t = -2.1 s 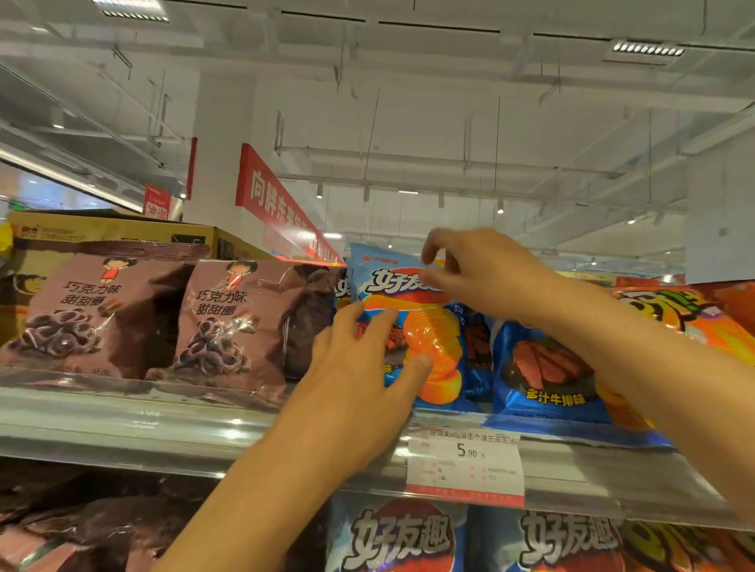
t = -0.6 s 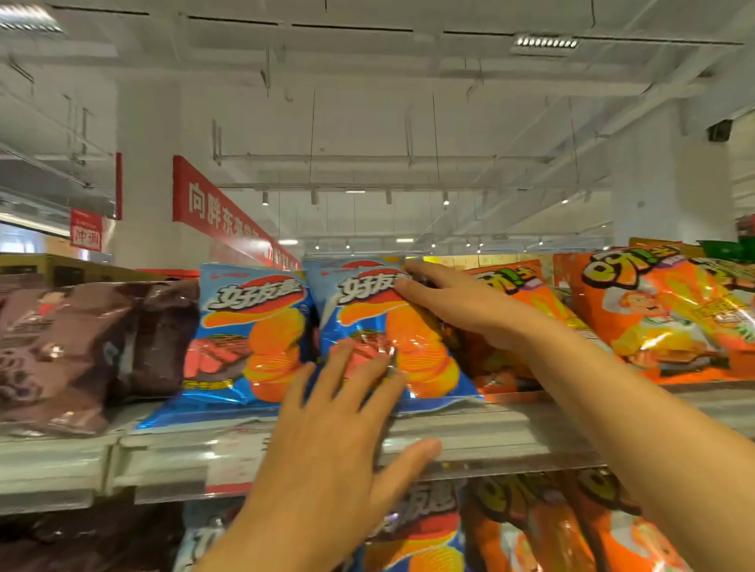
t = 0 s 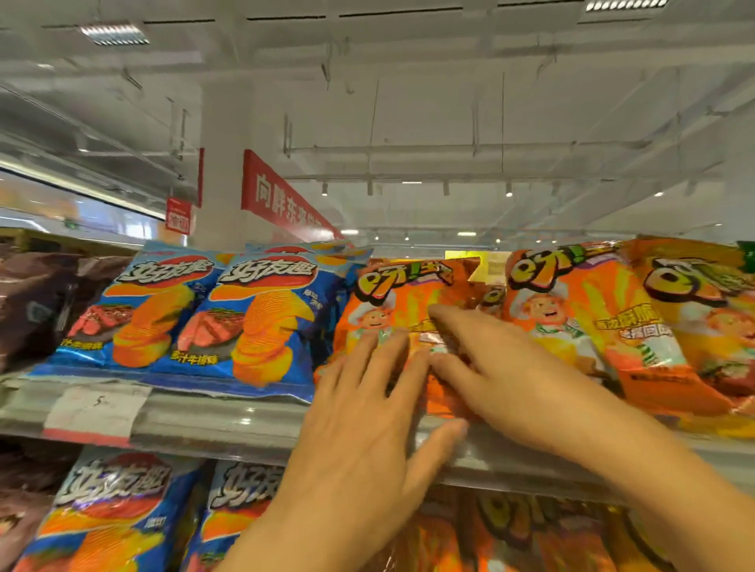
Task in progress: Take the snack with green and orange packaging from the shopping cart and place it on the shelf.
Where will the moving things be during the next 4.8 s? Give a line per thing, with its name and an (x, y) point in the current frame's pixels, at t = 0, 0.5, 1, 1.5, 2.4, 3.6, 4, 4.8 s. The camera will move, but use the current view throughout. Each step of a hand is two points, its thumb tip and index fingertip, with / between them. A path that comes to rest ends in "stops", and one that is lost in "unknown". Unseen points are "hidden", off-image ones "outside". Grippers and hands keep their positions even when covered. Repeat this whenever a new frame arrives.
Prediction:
orange potato stick bag: (590, 324) (565, 323) (544, 326) (550, 333) (533, 322) stops
left hand: (450, 425)/(419, 367) (482, 405)/(456, 340) (599, 388)/(564, 318) (659, 435)/(612, 348) outside outside outside outside
right hand: (424, 350)/(422, 304) (561, 312)/(558, 267) (571, 346)/(549, 285) (553, 249)/(561, 261) (735, 351)/(719, 283) outside outside outside

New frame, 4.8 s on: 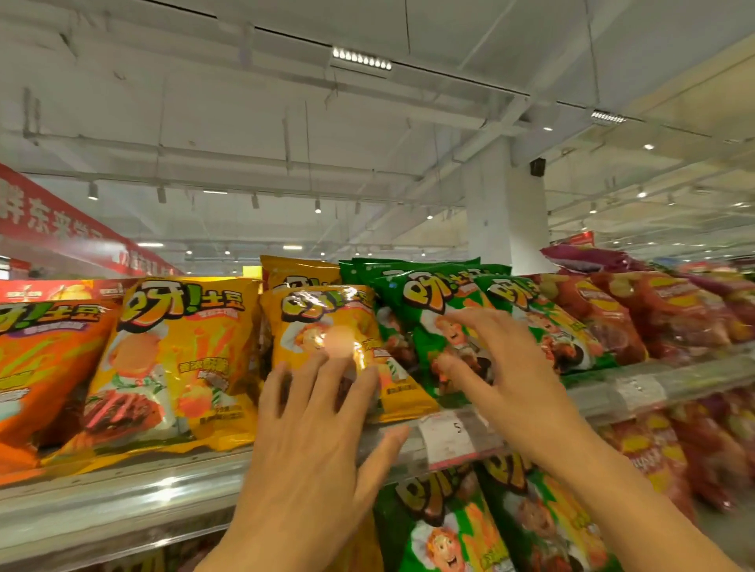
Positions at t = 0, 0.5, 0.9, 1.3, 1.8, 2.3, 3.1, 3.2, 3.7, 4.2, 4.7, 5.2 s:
green and orange potato stick bag: (545, 513) (545, 513) (545, 513) (545, 513) (545, 513) (545, 513) (535, 492) (535, 492) (534, 487) (529, 492) stops
left hand: (404, 428)/(374, 389) (525, 379)/(477, 325) (547, 405)/(498, 365) (546, 429)/(493, 378) (569, 439)/(518, 378) outside/(512, 571) outside/(560, 540) outside/(554, 539) outside/(567, 516) outside/(501, 512) outside/(489, 539) outside
right hand: (444, 354)/(448, 304) (512, 374)/(491, 332) (420, 317)/(396, 298) (449, 318)/(432, 286) (593, 406)/(563, 356) outside/(568, 523) (583, 520)/(566, 483) (585, 534)/(564, 490) (576, 548)/(551, 499) (543, 508)/(526, 458) (549, 494)/(541, 453) (446, 554)/(430, 513)

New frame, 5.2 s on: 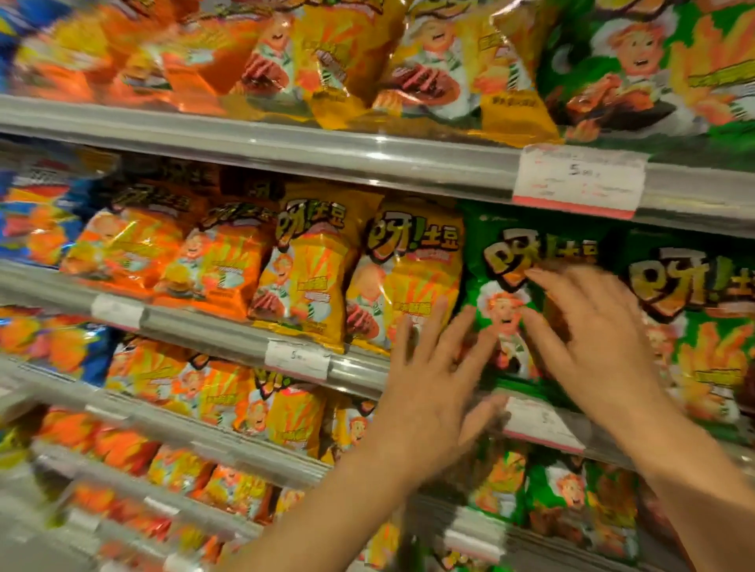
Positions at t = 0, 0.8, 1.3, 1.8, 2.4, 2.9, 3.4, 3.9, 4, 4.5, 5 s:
left hand: (481, 387)/(469, 325) (323, 307)/(305, 232) (326, 304)/(313, 238) (263, 310)/(276, 264) (150, 306)/(171, 282) (126, 304)/(136, 271) (98, 292)/(108, 261) (10, 364)/(28, 338) (7, 375)/(21, 343) (15, 381)/(42, 352) (97, 413)/(113, 375)
right hand: (516, 306)/(521, 277) (359, 305)/(432, 258) (357, 313)/(405, 257) (291, 306)/(328, 271) (199, 281)/(211, 273) (129, 233)/(142, 215) (124, 265)/(148, 228) (50, 321)/(74, 301) (48, 357)/(57, 333) (13, 387)/(21, 355) (147, 431)/(166, 392)

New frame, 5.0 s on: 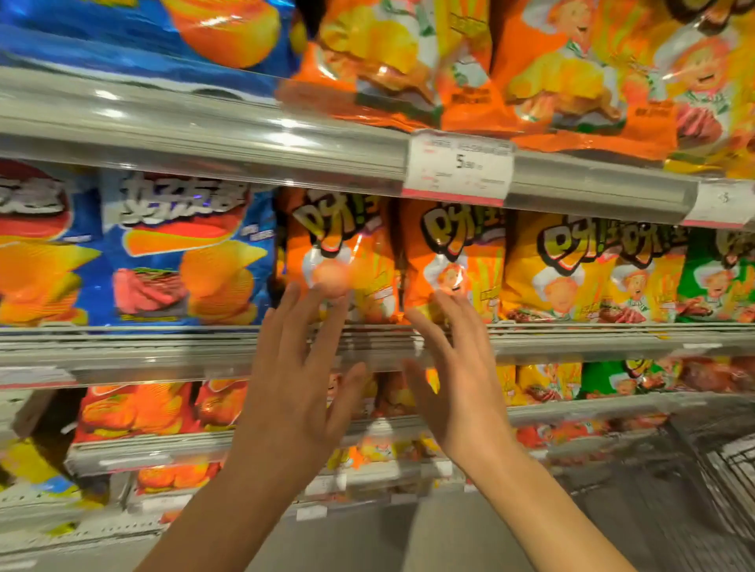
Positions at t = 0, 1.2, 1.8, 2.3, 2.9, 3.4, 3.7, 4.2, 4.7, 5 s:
left hand: (361, 361)/(344, 301) (382, 303)/(314, 225) (544, 327)/(542, 264) (587, 336)/(562, 287) (710, 360)/(693, 317) (730, 356)/(705, 315) (735, 357)/(715, 315) (706, 387)/(712, 352) (582, 440)/(561, 403) (561, 434)/(549, 397)
right hand: (415, 362)/(420, 306) (434, 359)/(461, 277) (557, 334)/(604, 267) (650, 327)/(686, 274) outside (735, 285)/(733, 243) outside outside (620, 395)/(627, 363) (591, 377)/(602, 347)

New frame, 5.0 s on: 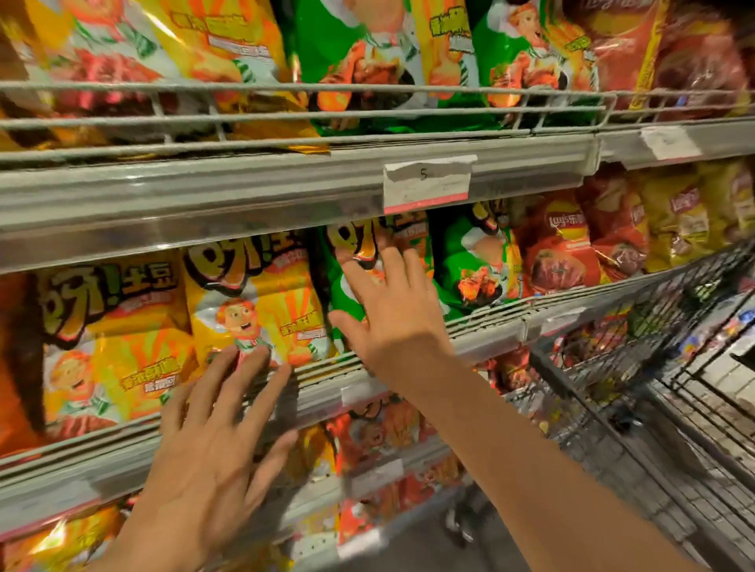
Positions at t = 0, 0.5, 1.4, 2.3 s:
left hand: (289, 433)/(279, 370) (278, 434)/(260, 366) outside outside
right hand: (336, 308)/(346, 253) (256, 346)/(257, 297) (104, 385)/(105, 311) outside

